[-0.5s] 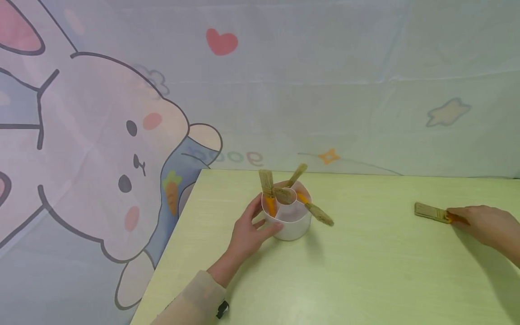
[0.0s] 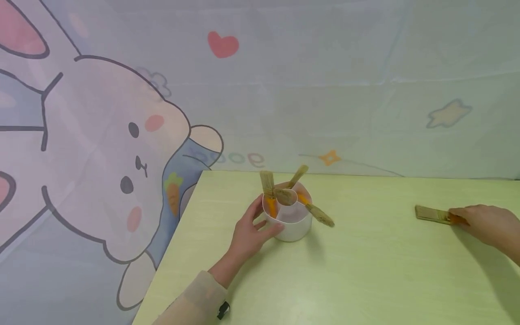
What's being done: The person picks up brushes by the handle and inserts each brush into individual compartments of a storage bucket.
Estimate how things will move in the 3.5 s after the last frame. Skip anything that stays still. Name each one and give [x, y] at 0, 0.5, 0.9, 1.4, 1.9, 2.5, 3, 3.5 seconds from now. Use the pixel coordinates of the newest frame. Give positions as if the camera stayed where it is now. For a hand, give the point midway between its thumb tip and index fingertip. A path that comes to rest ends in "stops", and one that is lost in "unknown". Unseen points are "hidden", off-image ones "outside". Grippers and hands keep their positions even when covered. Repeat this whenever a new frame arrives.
paintbrush with orange handle: [449, 218] [450, 218] [447, 217] [428, 202] [397, 192] [359, 187] [322, 189] hidden
right hand: [442, 216] [444, 218] [442, 217] [420, 203] [391, 193] [353, 189] [321, 191] unknown

